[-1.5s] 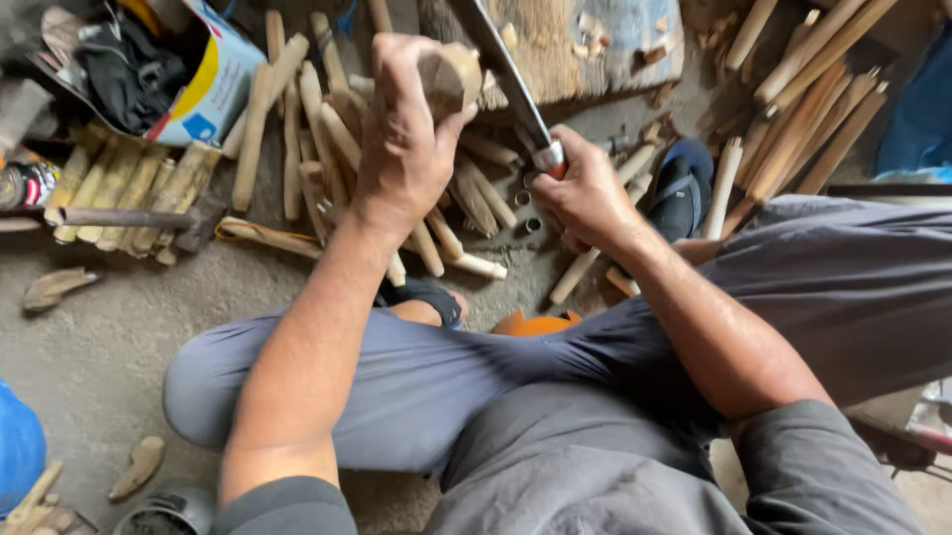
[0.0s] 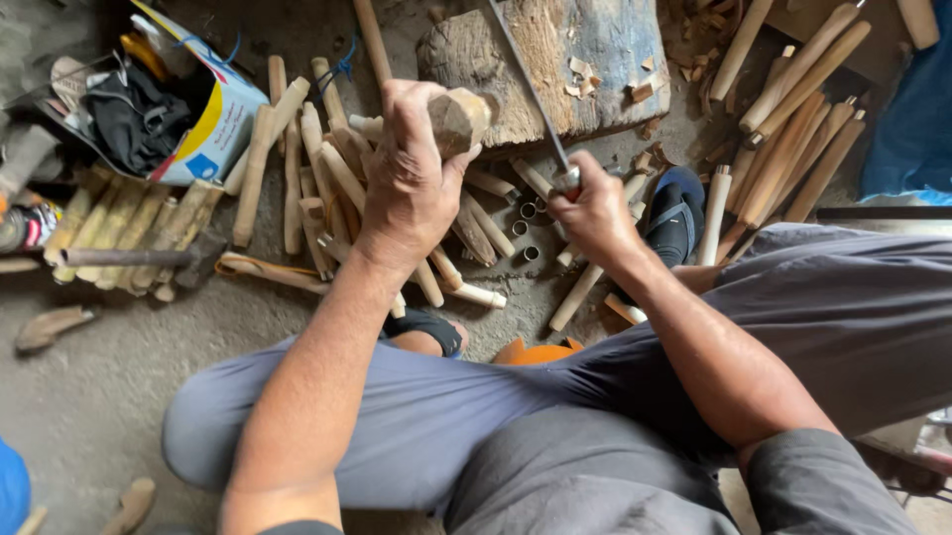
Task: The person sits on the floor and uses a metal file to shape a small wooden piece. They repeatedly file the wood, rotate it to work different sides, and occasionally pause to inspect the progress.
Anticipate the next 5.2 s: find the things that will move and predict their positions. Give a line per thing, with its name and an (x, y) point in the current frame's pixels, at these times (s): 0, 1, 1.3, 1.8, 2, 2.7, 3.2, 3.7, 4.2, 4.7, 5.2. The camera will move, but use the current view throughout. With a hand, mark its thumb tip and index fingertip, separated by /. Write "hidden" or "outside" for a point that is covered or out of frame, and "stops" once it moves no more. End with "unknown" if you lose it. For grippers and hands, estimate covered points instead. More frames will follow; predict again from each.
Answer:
carved wooden handle with metal ferrule: (463, 117) (419, 133) (469, 137) (489, 140) (494, 146) (510, 167) (513, 177) (488, 172) (501, 179) (131, 369) (197, 507)
left hand: (485, 126)/(448, 65) (358, 155)/(360, 92) (432, 151)/(479, 127) (502, 206)/(478, 132) (493, 197)/(474, 134) (464, 237)/(506, 165) (484, 232)/(511, 160) (489, 210)/(493, 154) (521, 224)/(512, 170) (259, 321)/(258, 303) (487, 198)/(460, 189)
right hand: (556, 181)/(559, 169) (512, 202)/(534, 106) (471, 210)/(469, 148) (471, 212)/(496, 130) (475, 216)/(497, 138) (513, 215)/(530, 82) (523, 202)/(548, 97) (524, 184)/(531, 124) (524, 188)/(529, 145) (582, 154)/(588, 119) (570, 190)/(590, 134)

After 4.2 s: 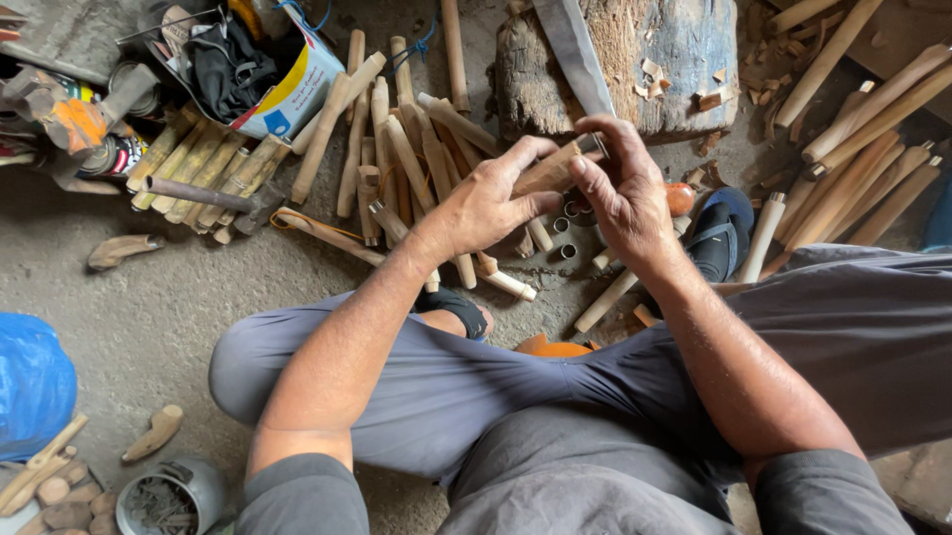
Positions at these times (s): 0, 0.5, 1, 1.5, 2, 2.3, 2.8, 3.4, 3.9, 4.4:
machete with orange-brown handle: (586, 77) (586, 77) (589, 79) (588, 68) (586, 71) (587, 64) (543, 60) stops
carved wooden handle with metal ferrule: (547, 171) (173, 313) (210, 452) stops
curved wooden handle with metal ferrule: (521, 227) (521, 227) (525, 217) (499, 197) (533, 264) (431, 219) (302, 241) (406, 170) (436, 156) (499, 162)
left hand: (564, 203)/(562, 152) (299, 280)/(300, 265) (528, 198)/(502, 188) (501, 190)/(495, 165) (468, 118)/(522, 135) (446, 82)/(514, 90) (432, 110)/(485, 58) (451, 99)/(451, 44) (452, 96)/(435, 46) (483, 118)/(511, 95)
right hand: (573, 165)/(582, 130) (633, 136)/(642, 108) (612, 187)/(639, 136) (620, 181)/(627, 148) (580, 175)/(585, 173) (585, 182)/(595, 185) (592, 175)/(609, 131) (554, 198)/(538, 152) (597, 185)/(585, 130) (587, 204)/(604, 121)

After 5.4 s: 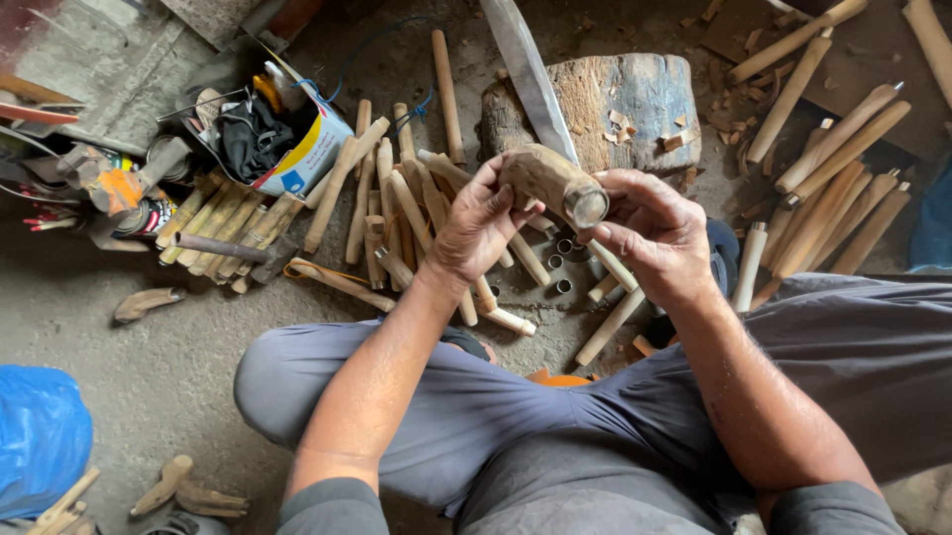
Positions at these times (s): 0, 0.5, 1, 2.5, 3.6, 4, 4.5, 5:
machete with orange-brown handle: (544, 113) (544, 113) (591, 84) (555, 112) (555, 113) (539, 113) (550, 109) (563, 105)
curved wooden handle with metal ferrule: (552, 181) (519, 166) (480, 127) (505, 141) (498, 122) (498, 141) (505, 129) (508, 133)
left hand: (507, 192)/(521, 154) (480, 191)/(469, 137) (483, 149)/(457, 105) (513, 149)/(501, 104) (514, 160)/(499, 111) (511, 160)/(497, 111) (515, 154)/(501, 104) (511, 159)/(498, 112)
right hand: (598, 233)/(599, 181) (586, 218)/(603, 174) (590, 199)/(602, 179) (584, 227)/(596, 214) (567, 234)/(573, 224) (574, 221)/(583, 210) (587, 214)/(594, 203) (589, 205)/(603, 206)

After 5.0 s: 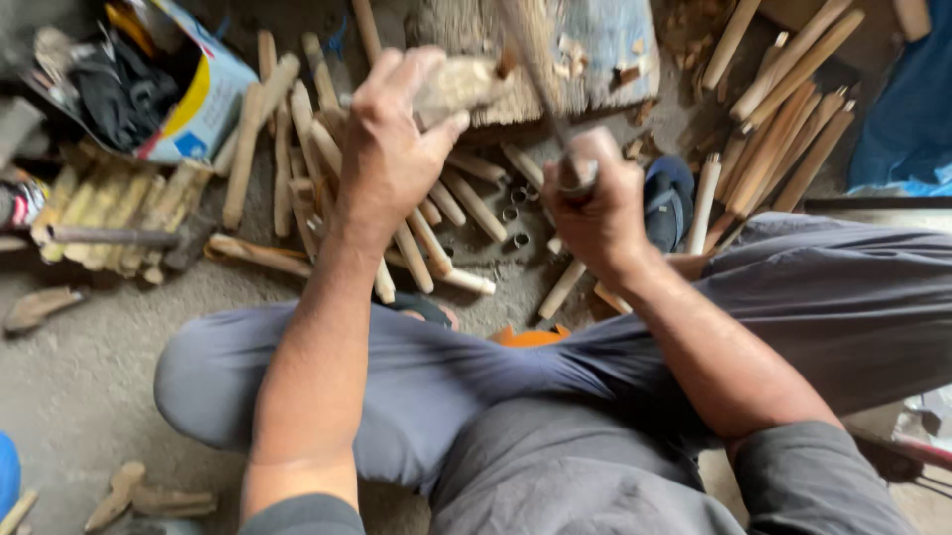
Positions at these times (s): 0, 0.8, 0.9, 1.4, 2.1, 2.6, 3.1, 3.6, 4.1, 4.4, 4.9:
machete with orange-brown handle: (538, 77) (516, 81) (532, 69) (520, 88) (530, 106) (548, 97) (541, 96) (525, 84) (533, 103) (536, 74) (544, 82)
curved wooden handle with metal ferrule: (458, 86) (451, 88) (458, 80) (458, 93) (464, 80) (467, 78) (455, 67) (457, 73) (457, 72) (461, 76) (463, 78)
right hand: (556, 168)/(572, 169) (536, 183)/(550, 175) (553, 173)/(564, 164) (548, 192)/(561, 180) (551, 183)/(564, 163) (560, 174)/(560, 156) (544, 202)/(553, 185) (546, 177)/(555, 166) (549, 173)/(561, 161) (560, 176)/(575, 171) (561, 174)/(575, 168)

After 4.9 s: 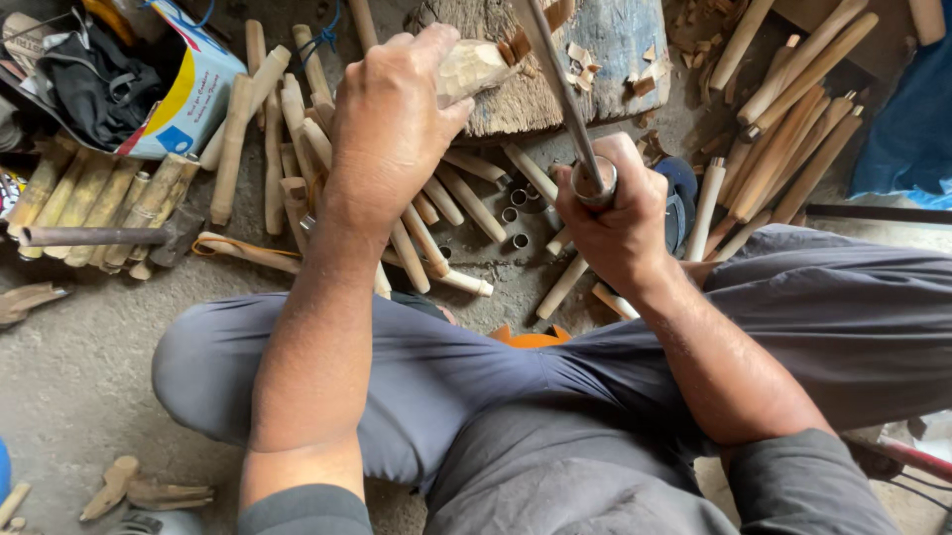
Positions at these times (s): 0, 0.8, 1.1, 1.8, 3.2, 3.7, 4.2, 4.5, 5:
machete with orange-brown handle: (555, 74) (543, 64) (555, 56) (570, 63) (556, 64) (582, 45) (569, 30) (567, 37) (548, 51)
curved wooden handle with metal ferrule: (470, 68) (469, 55) (470, 56) (478, 59) (482, 83) (479, 98) (473, 110) (470, 98) (470, 95)
left hand: (464, 101)/(449, 44) (467, 101)/(452, 40) (474, 88)/(458, 30) (463, 93)/(457, 45) (475, 117)/(462, 67) (449, 145)/(450, 83) (479, 163)/(458, 99) (484, 169)/(463, 95) (486, 162)/(446, 72)
right hand: (569, 170)/(585, 165) (575, 177)/(573, 170) (561, 165)/(565, 148) (584, 165)/(588, 165) (576, 174)/(592, 170) (578, 173)/(584, 164) (571, 177)/(578, 167) (568, 173)/(577, 163) (550, 167)/(571, 162)

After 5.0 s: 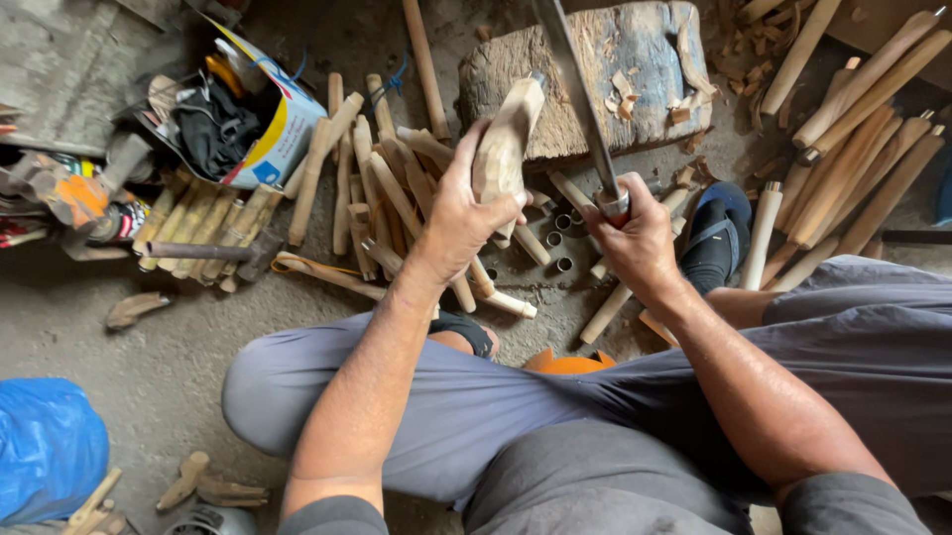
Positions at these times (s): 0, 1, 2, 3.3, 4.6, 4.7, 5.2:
machete with orange-brown handle: (580, 101) (535, 125) (556, 127) (568, 124) (575, 122) (582, 114) (572, 130)
curved wooden handle with metal ferrule: (504, 146) (511, 149) (507, 149) (525, 152) (535, 161) (540, 159) (529, 171)
left hand: (517, 204)/(484, 125) (525, 187)/(499, 115) (524, 186)/(506, 125) (545, 184)/(512, 108) (553, 195)/(525, 118) (549, 196)/(521, 121) (544, 199)/(517, 127)
right hand: (585, 206)/(605, 201) (576, 232)/(592, 219) (569, 241)/(572, 221) (584, 214)/(606, 217) (585, 235)/(590, 224) (592, 209)/(603, 216) (579, 227)/(585, 216)

